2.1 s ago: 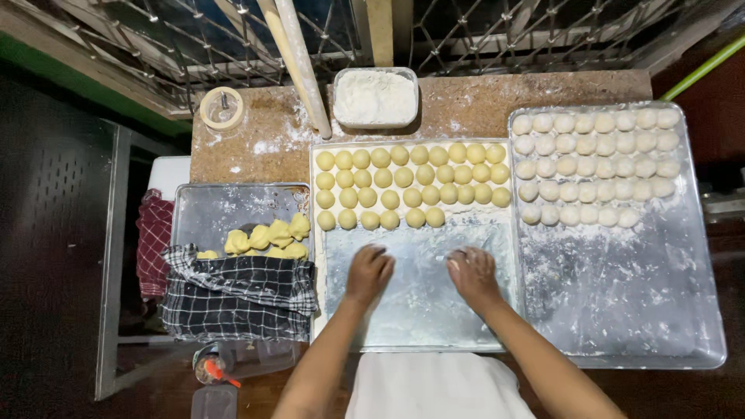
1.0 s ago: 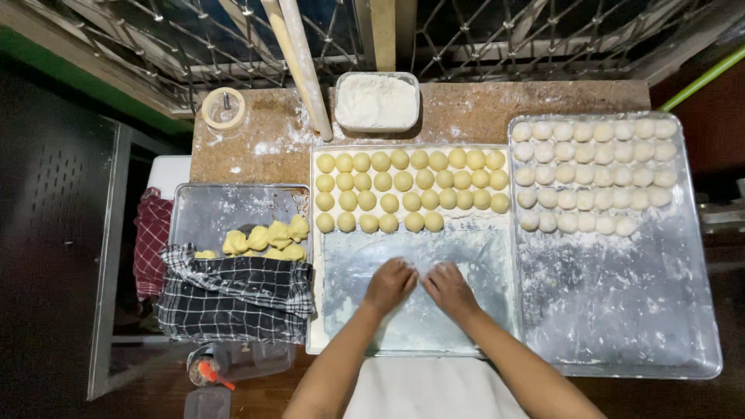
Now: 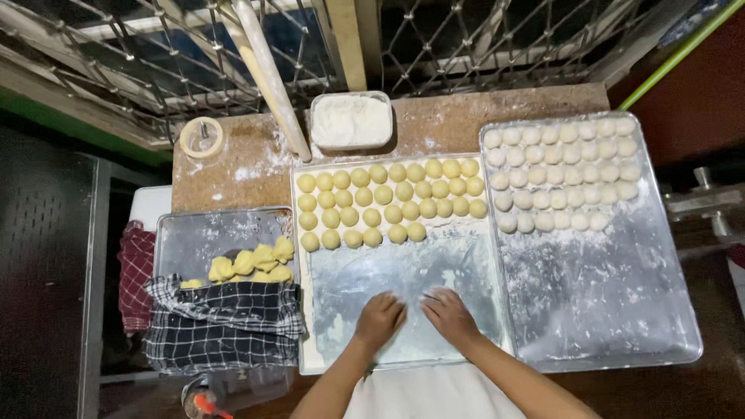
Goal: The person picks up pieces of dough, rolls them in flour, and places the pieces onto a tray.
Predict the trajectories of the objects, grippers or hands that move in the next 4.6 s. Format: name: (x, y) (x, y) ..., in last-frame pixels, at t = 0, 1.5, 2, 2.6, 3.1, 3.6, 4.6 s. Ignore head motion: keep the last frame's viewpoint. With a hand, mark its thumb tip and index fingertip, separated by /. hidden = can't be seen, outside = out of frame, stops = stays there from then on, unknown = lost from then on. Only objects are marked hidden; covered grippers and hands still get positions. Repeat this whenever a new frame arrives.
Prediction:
dough ball: hidden hidden hidden (440, 299) (440, 300) (460, 302) hidden
left hand: (401, 317)/(399, 314) (399, 310)/(393, 312) (376, 318)/(371, 319) (381, 302)/(376, 305) (410, 320)/(404, 312) (385, 325)/(384, 309) (374, 309)/(371, 310)
right hand: (426, 317)/(426, 308) (424, 312)/(426, 309) (451, 321)/(451, 317) (428, 314)/(436, 292) (443, 318)/(437, 308) (448, 318)/(466, 303) (418, 305)/(419, 297)

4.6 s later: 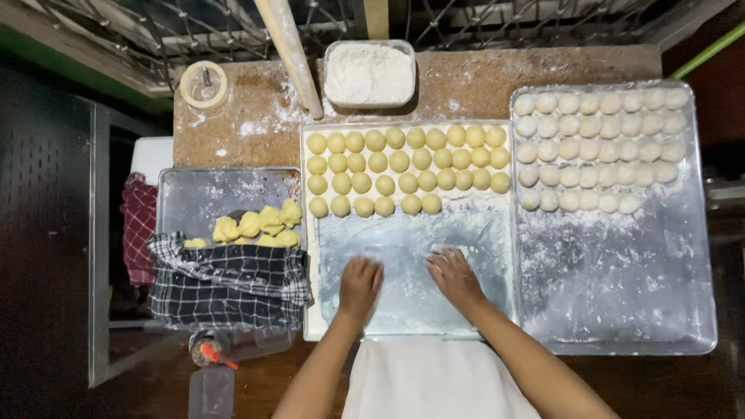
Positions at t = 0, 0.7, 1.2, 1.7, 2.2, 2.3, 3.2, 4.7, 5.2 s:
dough ball: hidden hidden hidden (379, 240) (388, 270) (389, 261) (384, 255) (358, 75) (357, 76)
dough ball: hidden (441, 265) (437, 269) (430, 233) (436, 263) (437, 262) (443, 264) (382, 72) hidden
left hand: (382, 274)/(380, 274) (408, 261)/(405, 262) (391, 267)/(385, 272) (407, 292)/(398, 287) (391, 290)/(393, 279) (393, 272)/(393, 259) (396, 273)/(393, 263) (364, 92)/(362, 81) (364, 83)/(363, 83)
right hand: (428, 272)/(430, 264) (432, 276)/(435, 260) (429, 280)/(439, 265) (424, 285)/(433, 266) (436, 276)/(432, 267) (436, 275)/(432, 265) (439, 283)/(441, 261) (378, 92)/(380, 79) (386, 100)/(392, 93)

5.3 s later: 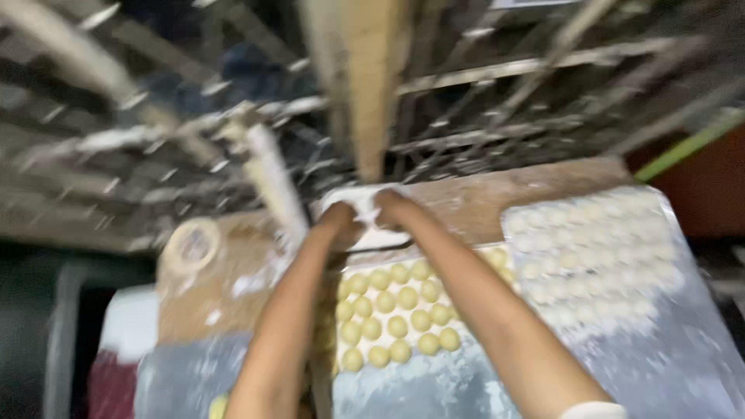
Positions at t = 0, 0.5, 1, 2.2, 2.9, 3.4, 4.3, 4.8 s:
dough ball: (345, 232) (351, 233) (633, 320) hidden hidden hidden (677, 322) (677, 322)
dough ball: hidden hidden (703, 299) hidden hidden hidden (699, 322) (699, 322)
yellow dough piece: outside outside outside outside outside outside (505, 411) outside
left hand: (361, 231)/(359, 225) (343, 241)/(331, 239) (602, 335)/(600, 318) (485, 372)/(478, 356) outside outside outside outside
right hand: (378, 230)/(377, 215) (365, 241)/(358, 237) (649, 313)/(652, 297) (558, 325)/(555, 312) outside outside/(285, 413) (502, 418)/(508, 399) outside/(501, 405)

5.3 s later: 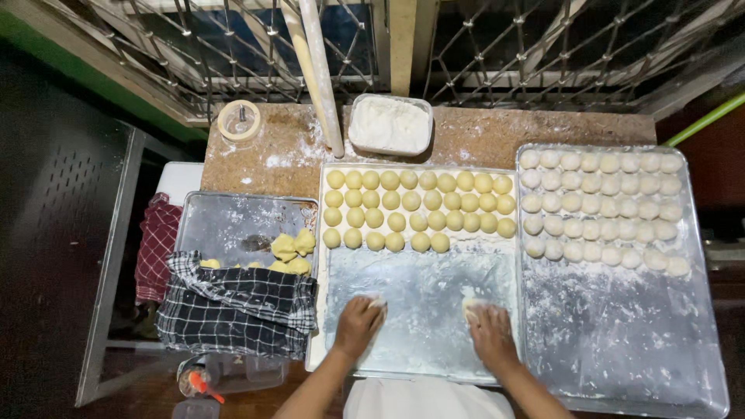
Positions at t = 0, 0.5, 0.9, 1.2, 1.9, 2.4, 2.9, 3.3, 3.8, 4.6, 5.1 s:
left hand: (391, 317)/(390, 311) (395, 322)/(392, 316) (390, 321)/(390, 312) (400, 297)/(394, 297) (420, 311)/(417, 311) (405, 304)/(398, 306) (404, 322)/(400, 322) (415, 316)/(411, 317) (405, 301)/(399, 306) (406, 320)/(402, 321) (412, 313)/(406, 305)
right hand: (469, 328)/(468, 315) (458, 331)/(457, 320) (460, 329)/(457, 319) (454, 309)/(455, 302) (436, 322)/(440, 322) (453, 315)/(455, 311) (455, 330)/(452, 322) (445, 325)/(444, 318) (449, 311)/(448, 309) (457, 330)/(457, 318) (460, 331)/(466, 305)

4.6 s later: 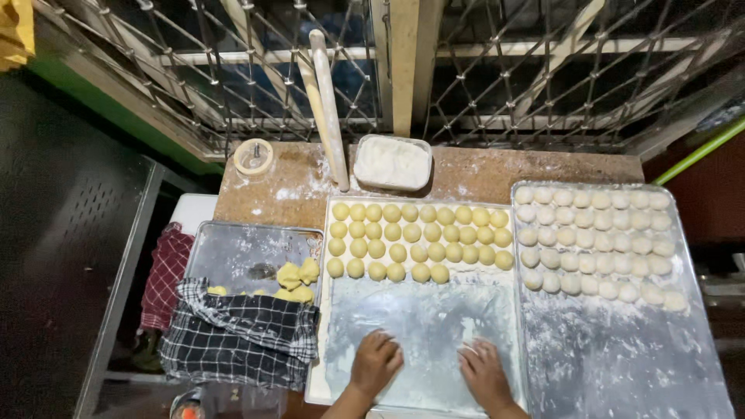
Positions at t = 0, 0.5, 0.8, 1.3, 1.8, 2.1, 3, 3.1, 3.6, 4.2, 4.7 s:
yellow dough piece: hidden hidden (393, 332) (395, 325) (391, 319) (397, 314) (388, 209) (387, 198) (383, 147) hidden hidden
yellow dough piece: hidden (462, 341) (465, 334) (482, 326) (456, 332) (455, 326) (403, 164) (401, 165) (402, 155) hidden hidden
left hand: (405, 342)/(401, 343) (410, 334)/(405, 327) (402, 354)/(395, 333) (400, 336)/(397, 321) (406, 345)/(399, 324) (398, 334)/(407, 321) (389, 170)/(384, 162) (389, 167)/(385, 166) (384, 161)/(384, 157) (383, 165)/(385, 158) (382, 168)/(386, 157)
right hand: (456, 355)/(456, 343) (458, 356)/(464, 329) (460, 364)/(459, 342) (475, 341)/(484, 335) (466, 356)/(455, 330) (464, 346)/(451, 332) (398, 175)/(401, 164) (399, 170)/(400, 165) (399, 168)/(401, 160) stops

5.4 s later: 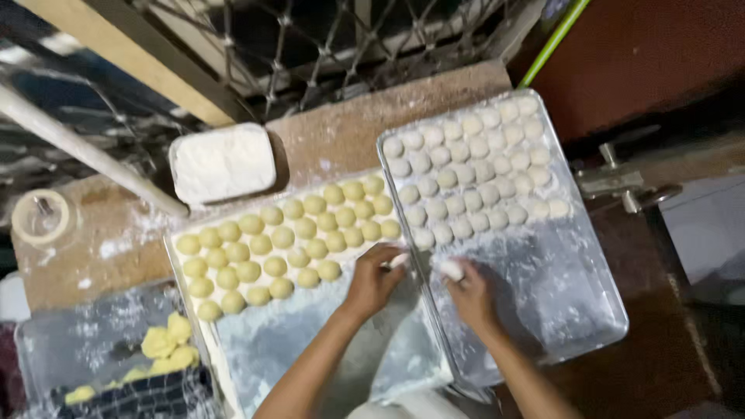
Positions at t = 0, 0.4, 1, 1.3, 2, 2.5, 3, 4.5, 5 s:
yellow dough piece: (398, 260) (409, 260) (423, 260) stops
yellow dough piece: (452, 270) (479, 263) (442, 257) stops
yellow dough lump: (157, 342) (157, 342) (157, 342) (163, 331) (155, 322) (312, 352) (297, 345) hidden hidden
yellow dough lump: (178, 328) (178, 328) (178, 328) (178, 328) (195, 291) (356, 329) (384, 317) (360, 322) (360, 332)
left hand: (405, 271)/(407, 258) (457, 289)/(456, 280) (351, 316)/(345, 306) (138, 370)/(136, 355) (109, 352)/(117, 341) (285, 386)/(291, 366) (292, 369)/(288, 366) (298, 370)/(294, 365) (296, 377)/(292, 367)
right hand: (442, 287)/(448, 268) (478, 289)/(477, 272) (442, 286)/(439, 274) (244, 336)/(233, 328) (192, 307)/(193, 287) (366, 349)/(360, 328) (382, 333)/(380, 319) (364, 317)/(367, 287) (356, 349)/(361, 324)

